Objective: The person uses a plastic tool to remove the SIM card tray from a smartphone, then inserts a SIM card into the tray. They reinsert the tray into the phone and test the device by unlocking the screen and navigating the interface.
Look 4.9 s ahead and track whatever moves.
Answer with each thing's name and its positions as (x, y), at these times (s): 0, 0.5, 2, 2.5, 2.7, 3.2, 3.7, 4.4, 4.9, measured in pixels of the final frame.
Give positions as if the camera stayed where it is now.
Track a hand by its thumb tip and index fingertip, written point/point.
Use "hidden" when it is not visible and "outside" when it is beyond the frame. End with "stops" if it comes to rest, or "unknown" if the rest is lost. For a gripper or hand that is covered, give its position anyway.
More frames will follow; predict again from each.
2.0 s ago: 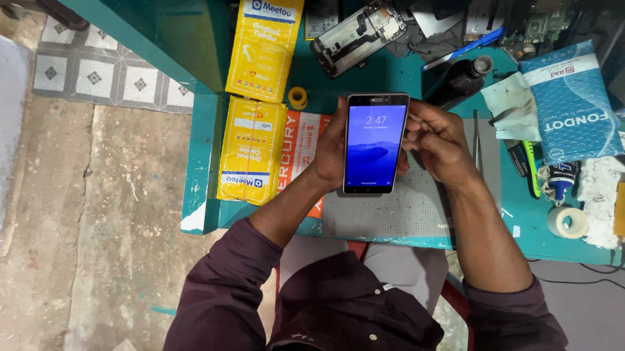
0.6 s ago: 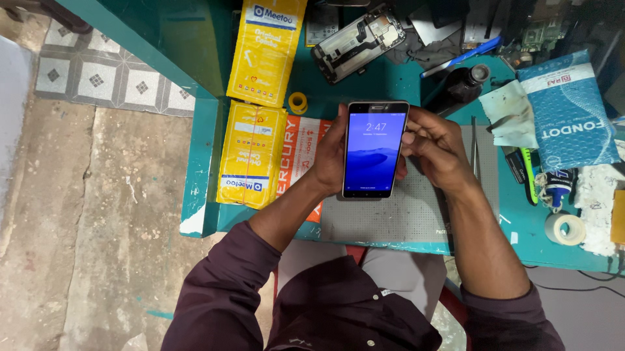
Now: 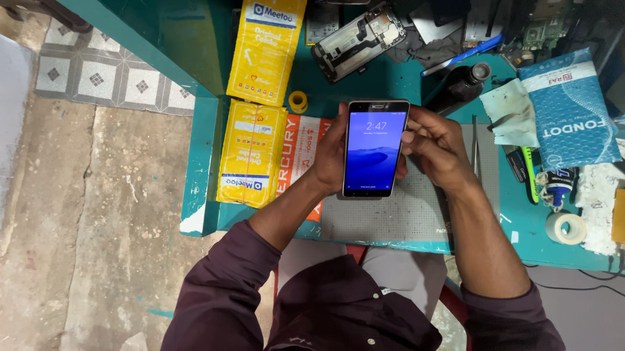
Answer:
right hand: (407, 137)/(389, 112) (404, 137)/(388, 113) (376, 142)/(385, 114) (401, 142)/(384, 115) (405, 139)/(386, 115) (366, 146)/(379, 112) (405, 140)/(383, 117) (374, 176)/(381, 104) (392, 133)/(383, 109)

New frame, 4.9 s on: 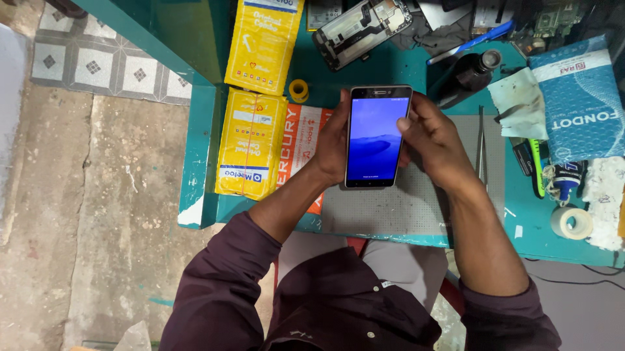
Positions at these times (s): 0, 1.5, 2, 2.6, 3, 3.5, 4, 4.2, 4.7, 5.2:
left hand: (340, 92)/(398, 108) (329, 85)/(390, 95) (327, 86)/(390, 96) (327, 86)/(392, 99) (327, 85)/(389, 95) (326, 86)/(392, 99) (327, 87)/(393, 109) (327, 87)/(393, 107) (327, 87)/(392, 104) (326, 87)/(390, 102)
right hand: (400, 122)/(390, 96) (379, 154)/(398, 76) (389, 163)/(400, 77) stops

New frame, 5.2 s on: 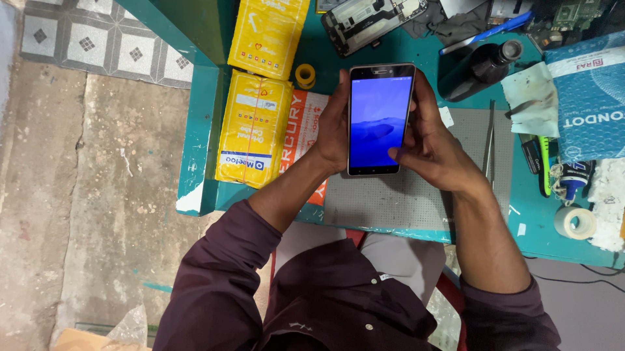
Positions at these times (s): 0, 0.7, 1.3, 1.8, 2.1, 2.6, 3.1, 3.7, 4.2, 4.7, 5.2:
right hand: (395, 158)/(414, 69) (394, 157)/(415, 69) (393, 157)/(416, 68) (392, 156)/(415, 68) (393, 157)/(414, 69) (393, 154)/(413, 68) (401, 140)/(406, 70) (377, 135)/(411, 75) (403, 129)/(415, 69) (380, 132)/(413, 72) (387, 133)/(406, 72)

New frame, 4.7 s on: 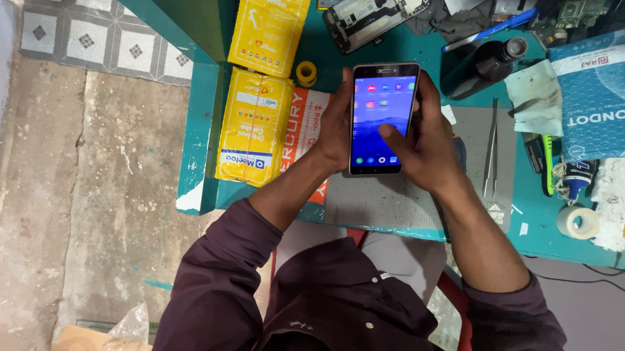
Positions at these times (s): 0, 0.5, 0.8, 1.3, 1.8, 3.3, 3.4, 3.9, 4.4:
right hand: (382, 129)/(417, 69) (390, 130)/(410, 68) (395, 142)/(414, 65) (376, 172)/(422, 65) (376, 171)/(418, 65) (380, 164)/(413, 68) stops

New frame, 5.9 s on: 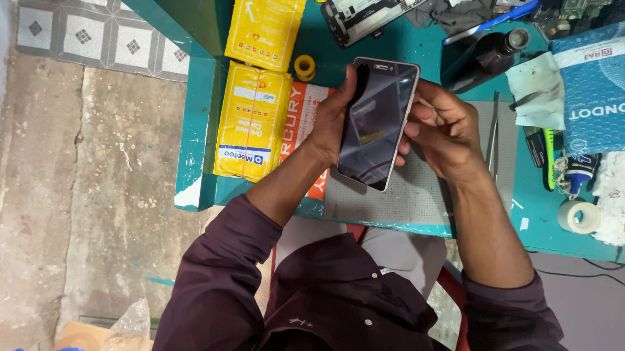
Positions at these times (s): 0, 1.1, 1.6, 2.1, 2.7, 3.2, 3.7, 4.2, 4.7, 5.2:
left hand: (343, 68)/(412, 90) (360, 74)/(409, 106) (356, 72)/(413, 103) (356, 76)/(414, 103) (356, 73)/(413, 102) (356, 71)/(413, 103) (357, 75)/(412, 104) (357, 74)/(412, 103) (360, 75)/(413, 105) (355, 72)/(412, 102)
right hand: (410, 126)/(402, 82) (410, 127)/(402, 87) (407, 127)/(401, 89) (408, 132)/(403, 93) (408, 129)/(401, 93) (407, 130)/(400, 95) (409, 135)/(403, 93) (407, 133)/(401, 99) (409, 130)/(403, 94) (409, 127)/(401, 101)

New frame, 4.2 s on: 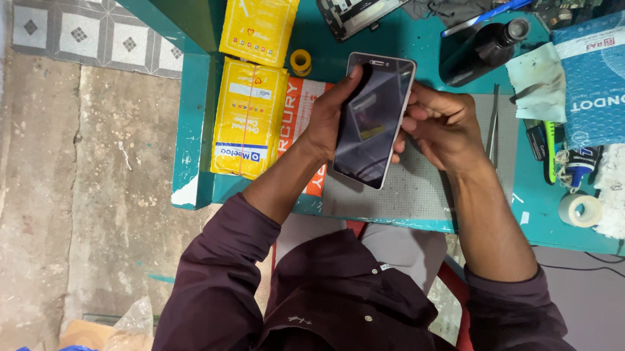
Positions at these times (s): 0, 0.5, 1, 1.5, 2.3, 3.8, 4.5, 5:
left hand: (352, 67)/(409, 96) (355, 69)/(411, 98) (350, 65)/(410, 95) (348, 65)/(408, 98) (333, 56)/(410, 94) stops

